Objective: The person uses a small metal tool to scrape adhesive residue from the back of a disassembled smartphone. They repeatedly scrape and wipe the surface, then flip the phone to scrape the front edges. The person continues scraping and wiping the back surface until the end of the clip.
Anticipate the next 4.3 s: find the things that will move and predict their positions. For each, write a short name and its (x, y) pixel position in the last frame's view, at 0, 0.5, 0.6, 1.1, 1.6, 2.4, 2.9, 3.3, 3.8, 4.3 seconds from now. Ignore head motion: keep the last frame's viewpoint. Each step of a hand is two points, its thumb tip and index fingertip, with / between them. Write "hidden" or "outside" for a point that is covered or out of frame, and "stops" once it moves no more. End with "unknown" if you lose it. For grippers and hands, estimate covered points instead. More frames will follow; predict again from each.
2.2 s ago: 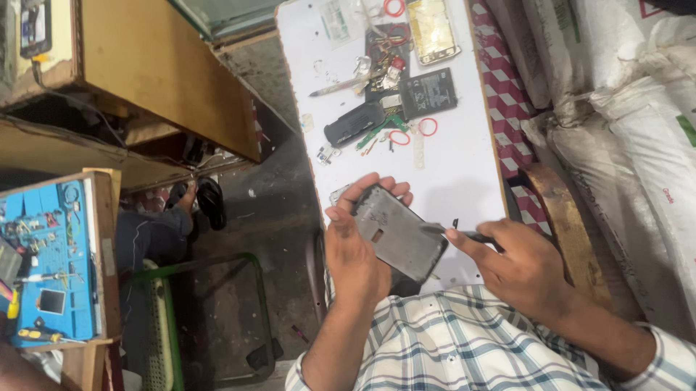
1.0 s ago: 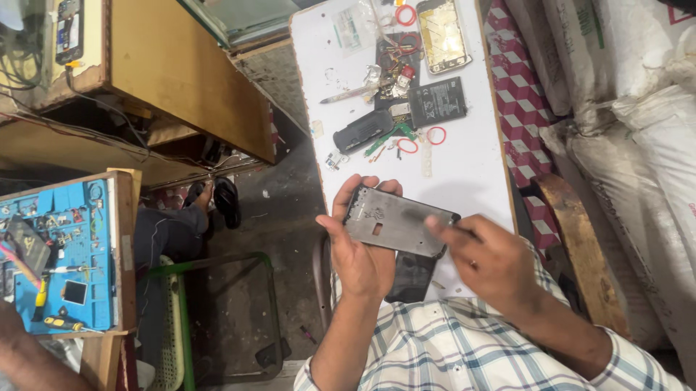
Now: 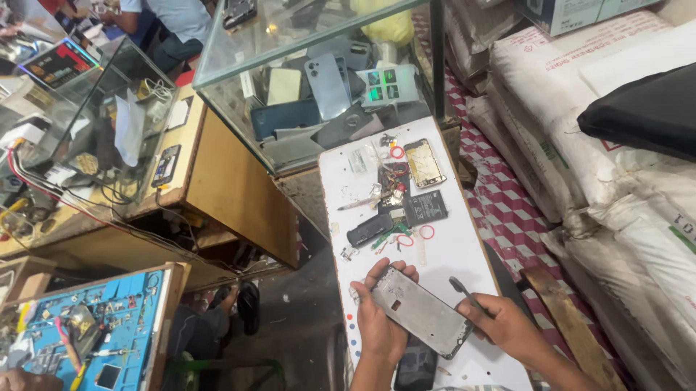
gray smartphone frame: (420, 311) (414, 296) (417, 295) (416, 286) (415, 285) (413, 284) (414, 285) (414, 285) (415, 286) (408, 286)
small dark cleaning brush: (474, 303) (463, 300) (464, 301) (459, 298) (458, 298) (457, 298) (456, 296) (455, 297) (455, 299) (473, 297)
left hand: (350, 283)/(387, 262) (417, 298)/(425, 276) (420, 302)/(426, 274) (408, 284)/(431, 268) (410, 284)/(429, 269) (420, 290)/(439, 283) (423, 292)/(431, 277) (423, 293)/(428, 274) (424, 293)/(429, 274) (377, 291)/(425, 271)
right hand: (463, 308)/(456, 316) (452, 310)/(448, 314) (452, 310)/(447, 312) (452, 308)/(438, 294) (452, 309)/(440, 301) (449, 309)/(440, 305) (447, 309)/(438, 294) (448, 309)/(438, 293) (448, 310)/(437, 297) (465, 296)/(448, 299)

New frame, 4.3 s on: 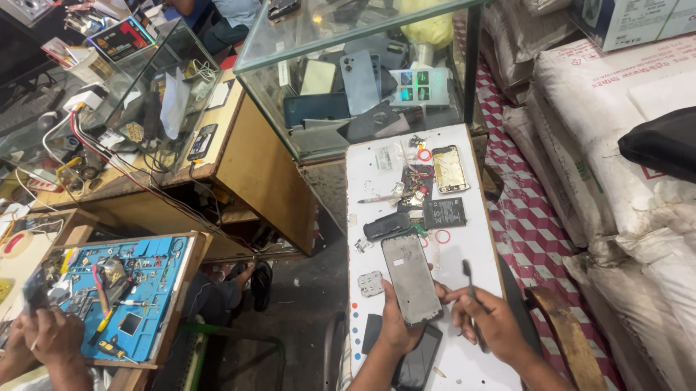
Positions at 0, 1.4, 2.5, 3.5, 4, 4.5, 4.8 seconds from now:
gray smartphone frame: (411, 279) (425, 276) (438, 271) (452, 296) (454, 279) (455, 271) (440, 282)
small dark cleaning brush: (474, 300) (466, 293) (468, 288) (472, 303) (481, 272) (472, 283) (470, 297)
left hand: (380, 279)/(430, 268) (406, 282)/(436, 279) (412, 279)/(434, 267) (430, 310)/(446, 281) (464, 331)/(450, 271) (441, 304)/(444, 273) (400, 326)/(437, 279)
right hand: (466, 297)/(449, 298) (464, 304)/(461, 278) (461, 290)/(457, 262) (461, 298)/(460, 272) (479, 280)/(479, 262) (469, 290)/(465, 271) (468, 304)/(465, 283)

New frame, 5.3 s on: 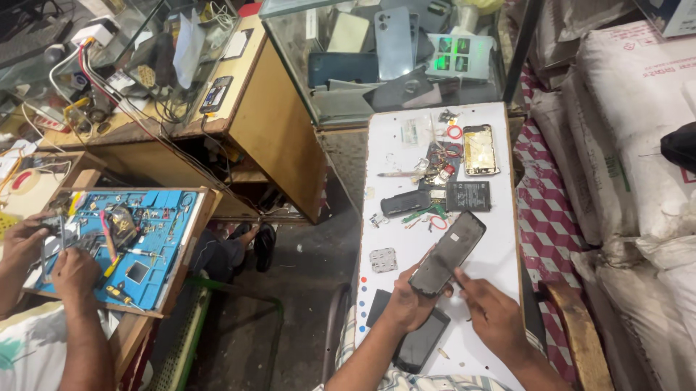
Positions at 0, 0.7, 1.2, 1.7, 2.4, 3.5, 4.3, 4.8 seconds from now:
gray smartphone frame: (448, 254) (448, 253) (448, 251) (446, 254) (454, 257) (447, 253) (435, 249) (442, 263)
small dark cleaning brush: (459, 283) (470, 275) (464, 279) (458, 283) (454, 286) (473, 257) (467, 262) (478, 283)
left hand: (393, 287)/(446, 250) (389, 270)/(443, 252) (395, 257)/(444, 254) (383, 264)/(437, 258) (392, 267)/(435, 257) (392, 271)/(431, 261) (429, 281)/(430, 258) (442, 308)/(438, 267)
right hand: (463, 295)/(457, 269) (476, 287)/(467, 265) (476, 295)/(460, 266) (466, 293)/(448, 277) (464, 297)/(445, 279) (486, 274)/(478, 262) (480, 283)/(468, 257) (477, 291)/(477, 271)

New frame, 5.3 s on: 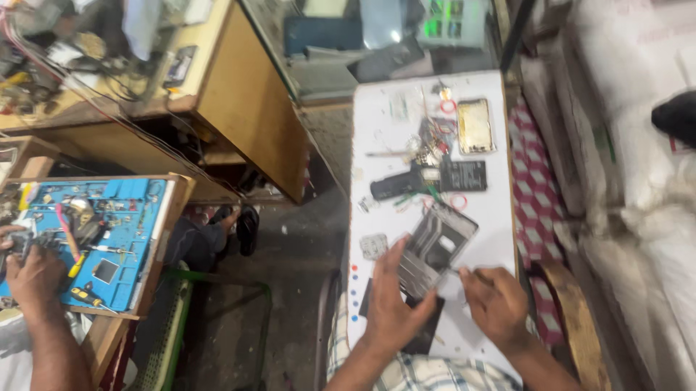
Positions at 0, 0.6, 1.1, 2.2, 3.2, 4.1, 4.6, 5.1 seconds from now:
gray smartphone frame: (434, 250) (423, 247) (430, 255) (433, 252) (449, 257) (461, 286) (454, 279) (455, 287)
small dark cleaning brush: (477, 277) (440, 283) (473, 255) (470, 257) (482, 259) (489, 257) (482, 261) (477, 280)
left hand: (433, 291)/(399, 238) (414, 285)/(394, 242) (419, 291)/(401, 246) (422, 288)/(410, 247) (447, 292)/(427, 245) (464, 316)/(447, 265) (472, 334)/(445, 275) (476, 333)/(455, 272)
right hand: (465, 277)/(462, 268) (453, 290)/(435, 278) (472, 266)/(462, 245) (477, 268)/(472, 250) (478, 263)/(481, 244) (493, 267)/(495, 248) (483, 275)/(482, 252) (480, 287)/(482, 265)

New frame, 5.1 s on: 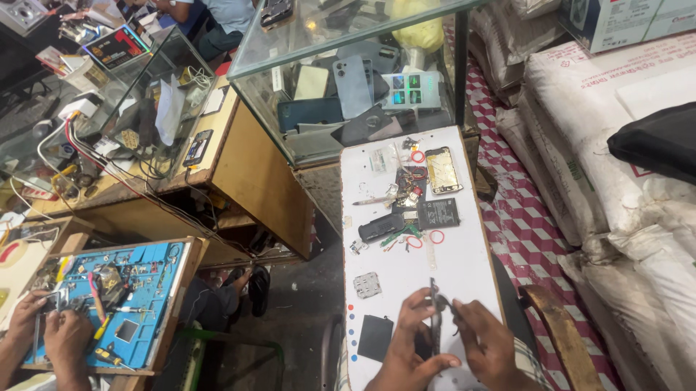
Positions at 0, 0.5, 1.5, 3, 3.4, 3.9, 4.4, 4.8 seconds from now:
gray smartphone frame: (435, 320) (440, 322) (447, 322) (451, 330) (446, 325) (448, 335) (451, 334) (448, 323)
small dark cleaning brush: (456, 313) (449, 324) (483, 309) (471, 312) (474, 304) (467, 321) (487, 297) (484, 303)
left hand: (459, 365)/(433, 306) (458, 359)/(431, 296) (450, 346)/(452, 313) (444, 349)/(451, 312) (436, 350)/(444, 308) (439, 351)/(446, 311) (441, 359)/(448, 314) (448, 350)/(449, 310)
right hand: (461, 321)/(457, 298) (462, 330)/(451, 310) (487, 318)/(492, 300) (475, 318)/(467, 299) (477, 315)/(468, 296) (474, 325)/(464, 308) (487, 311)/(486, 285) (481, 340)/(466, 321)

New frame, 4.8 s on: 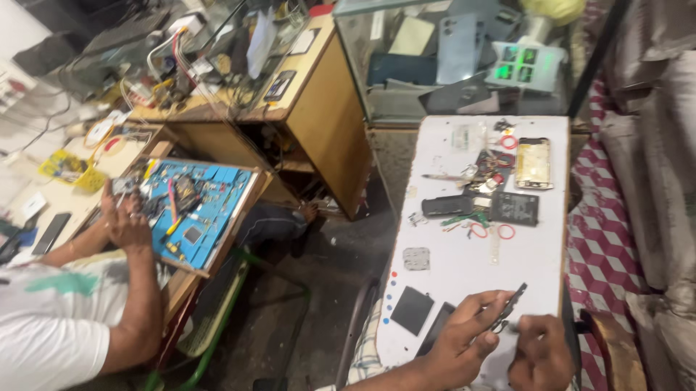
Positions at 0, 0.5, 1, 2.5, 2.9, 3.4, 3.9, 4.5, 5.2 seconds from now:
gray smartphone frame: (503, 312) (512, 319) (511, 314) (514, 339) (504, 320) (511, 337) (506, 320) (503, 326) (507, 327)
small dark cleaning brush: (542, 306) (535, 312) (517, 327) hidden (518, 327) (515, 332) (513, 336) (502, 342) hidden
left hand: (496, 337)/(507, 299) (505, 352)/(518, 313) (513, 347)/(517, 307) (516, 381)/(525, 340) (512, 358)/(513, 312) (512, 381)/(521, 345) (506, 359)/(514, 318) (503, 361)/(508, 324) (508, 364)/(518, 324)
right hand: (527, 340)/(518, 317) (534, 328)/(542, 300) (522, 332)/(526, 311) (535, 332)/(535, 302) (521, 336)/(528, 311) (527, 338)/(533, 311) (518, 341)/(527, 318) (514, 344)/(502, 325) (527, 346)/(529, 322)

